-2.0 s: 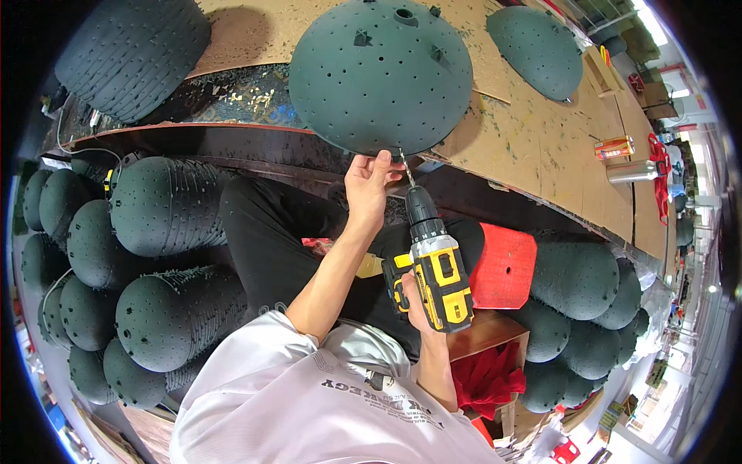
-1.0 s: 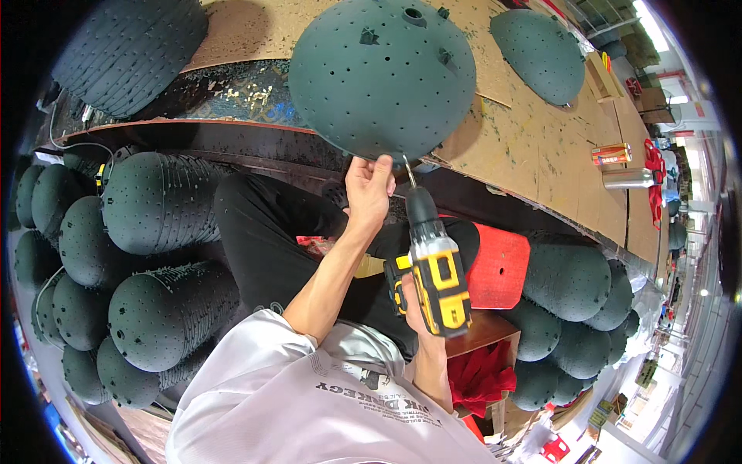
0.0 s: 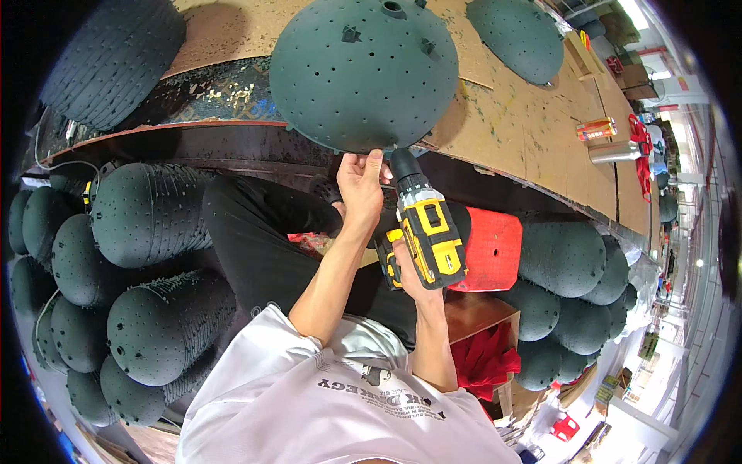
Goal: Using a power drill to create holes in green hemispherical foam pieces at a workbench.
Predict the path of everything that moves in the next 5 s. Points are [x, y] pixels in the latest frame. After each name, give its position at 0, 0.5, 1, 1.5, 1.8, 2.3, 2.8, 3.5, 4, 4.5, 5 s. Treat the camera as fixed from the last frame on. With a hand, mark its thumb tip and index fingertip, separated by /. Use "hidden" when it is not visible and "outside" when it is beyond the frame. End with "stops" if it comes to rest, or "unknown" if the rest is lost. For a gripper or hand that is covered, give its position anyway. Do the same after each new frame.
yellow and black cordless drill: [427, 232] [458, 290] [458, 288] [564, 187] [555, 119] [558, 127] stops
green perforated dome: [364, 73] [363, 71] [363, 69] [373, 68] [381, 68] [362, 71] [379, 66] stops
left hand: [377, 148]/[375, 148] [377, 146]/[384, 140] [380, 145]/[379, 136] [392, 152]/[399, 142] [384, 141]/[401, 132] [377, 140]/[379, 118] [338, 95]/[346, 80] [326, 83]/[337, 70] [348, 87]/[361, 74] [382, 148]/[382, 119] [382, 139]/[382, 106]
right hand: [393, 248]/[394, 238] [431, 296]/[435, 279] [431, 294]/[431, 285] [527, 168]/[540, 154] [527, 112]/[537, 103] [514, 176]/[503, 175] [446, 122]/[422, 134] [443, 124]/[424, 136] [450, 126]/[434, 139] [444, 123]/[426, 135] [441, 124]/[424, 135]

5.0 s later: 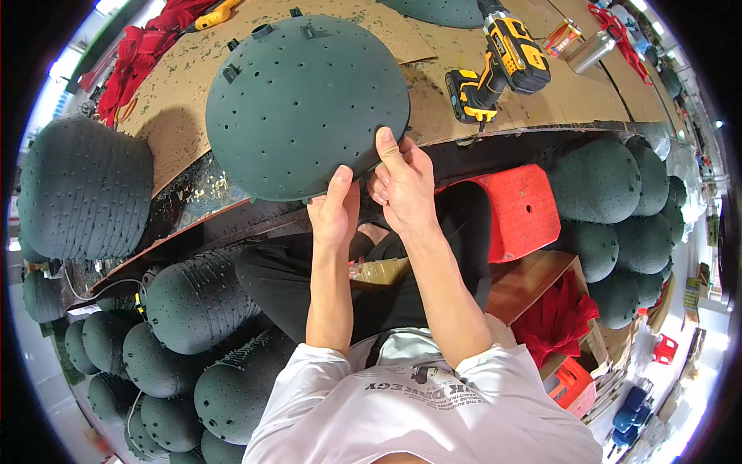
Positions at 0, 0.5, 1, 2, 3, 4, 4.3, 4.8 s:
yellow and black cordless drill: [507, 63] [507, 63] [507, 63] [507, 59] [459, 273] [446, 269] [488, 283] [468, 250]
green perforated dome: [307, 108] [307, 107] [301, 109] [300, 117] stops
left hand: [343, 170]/[331, 138] [338, 166]/[326, 138] [356, 155]/[353, 152] [340, 176]/[332, 171] [344, 172]/[334, 165] [352, 172]/[342, 166] [347, 178]/[345, 167] [347, 181]/[341, 169]
right hand: [385, 129]/[378, 145] [382, 128]/[376, 145] [373, 131]/[364, 140] [473, 74]/[492, 59] [433, 294]/[431, 287] [424, 291]/[421, 277] [457, 297]/[457, 264] [445, 282]/[433, 267]

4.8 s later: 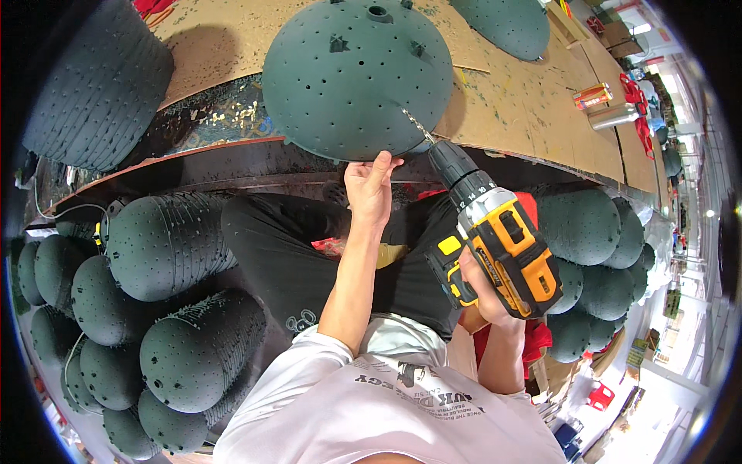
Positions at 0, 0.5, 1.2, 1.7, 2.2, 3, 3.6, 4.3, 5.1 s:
yellow and black cordless drill: [499, 246] [502, 244] [500, 214] [523, 226] [585, 130] [578, 133] [578, 134] [562, 232] [449, 275]
green perforated dome: [357, 79] [357, 79] [359, 79] [358, 73] [358, 69] [362, 60] [340, 62] [352, 75] [352, 79]
left hand: [385, 153]/[380, 139] [387, 154]/[381, 139] [399, 160]/[393, 149] [388, 147]/[380, 144] [378, 149]/[375, 134] [288, 120]/[292, 112] [279, 139]/[265, 127] [355, 149]/[352, 137] [362, 152]/[358, 142]
right hand: [459, 272]/[456, 255] [461, 268]/[465, 245] [473, 254]/[472, 218] [494, 262]/[494, 235] [561, 115]/[566, 105] [550, 118]/[557, 109] [552, 118]/[557, 109] [517, 218]/[514, 195] [412, 279]/[416, 262]

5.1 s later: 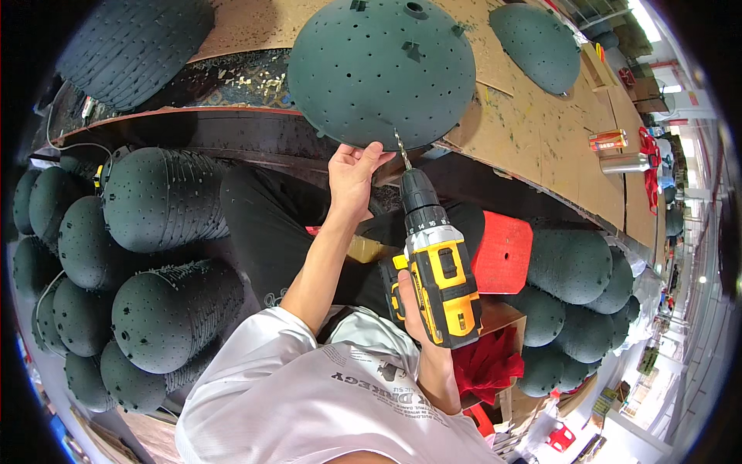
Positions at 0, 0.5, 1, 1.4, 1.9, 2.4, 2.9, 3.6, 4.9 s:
yellow and black cordless drill: [438, 276] [439, 277] [425, 229] [436, 247] [441, 258] [465, 311] [489, 316] [466, 303] [446, 264]
green perforated dome: [381, 73] [381, 77] [385, 78] [389, 83] [389, 84] [385, 83] [393, 60] [396, 68] [395, 73]
left hand: [376, 144]/[373, 134] [379, 145]/[376, 137] [392, 153]/[386, 144] [398, 157]/[389, 145] [400, 157]/[392, 147] [391, 151]/[390, 141] [356, 116]/[345, 77] [315, 80]/[300, 81] [388, 138]/[389, 131]
right hand: [400, 276]/[407, 260] [408, 281]/[401, 267] [395, 255]/[406, 225] [404, 267]/[403, 250] [408, 272]/[406, 258] [424, 310]/[428, 295] [459, 311]/[470, 292] [438, 301]/[445, 284] [408, 266]/[414, 250]

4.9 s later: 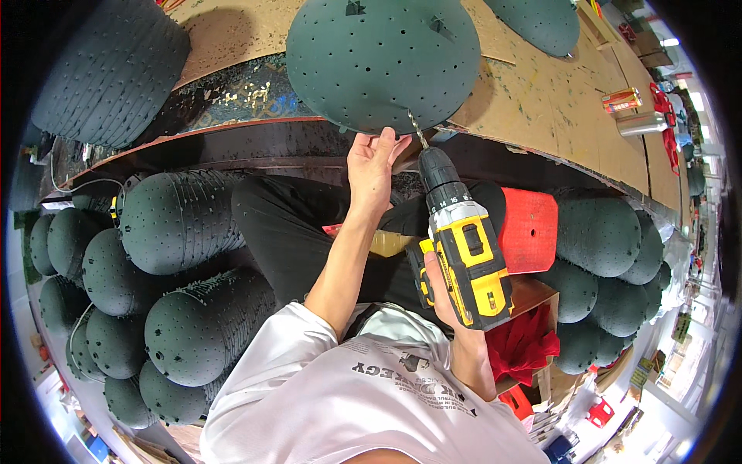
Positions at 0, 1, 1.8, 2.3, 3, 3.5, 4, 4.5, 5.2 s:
yellow and black cordless drill: [464, 255] [464, 240] [496, 289] [595, 131] [597, 126] [596, 126] [596, 127] [596, 128] [575, 210]
green perforated dome: [383, 59] [392, 64] [389, 65] [391, 56] [390, 52] [381, 51] [376, 51] [356, 52] [364, 59]
left hand: [388, 129]/[389, 121] [404, 139]/[397, 128] [399, 138]/[394, 126] [400, 120]/[399, 93] [381, 113]/[364, 85] [339, 113]/[344, 90] [300, 116]/[317, 90] [263, 83]/[270, 91] [374, 186]/[359, 164]
right hand: [424, 261]/[429, 244] [429, 257]/[432, 245] [459, 290]/[464, 274] [578, 111]/[585, 106] [576, 108]/[580, 102] [577, 109]/[580, 103] [577, 109]/[582, 104] [576, 109]/[581, 104] [547, 190]/[555, 174]

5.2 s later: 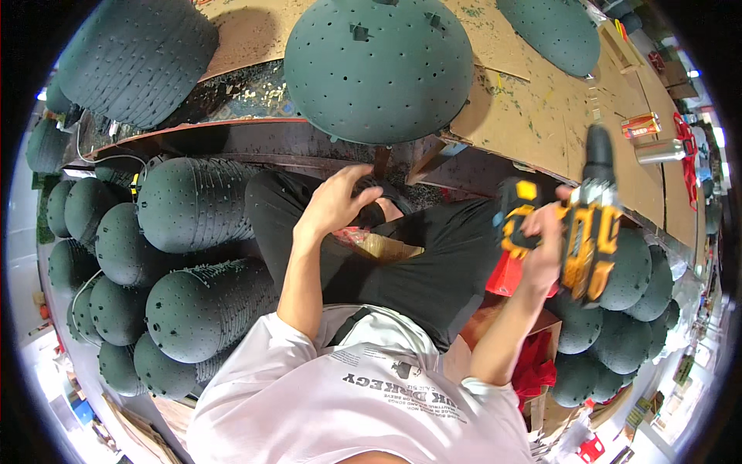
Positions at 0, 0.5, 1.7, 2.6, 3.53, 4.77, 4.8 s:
yellow and black cordless drill: [576, 232] [460, 273] [460, 268] [448, 253] [492, 311] [609, 160] [609, 160]
left hand: [377, 192]/[366, 169] [389, 140]/[389, 131] [393, 140]/[390, 130] [403, 150]/[397, 141] [395, 144]/[391, 136] [359, 128]/[355, 96] [359, 128]/[354, 95]
right hand: [548, 209]/[559, 194] [422, 275]/[430, 258] [417, 280]/[415, 262] [410, 264]/[409, 249] [450, 301]/[457, 284] [580, 144]/[591, 137] [580, 146]/[590, 139]

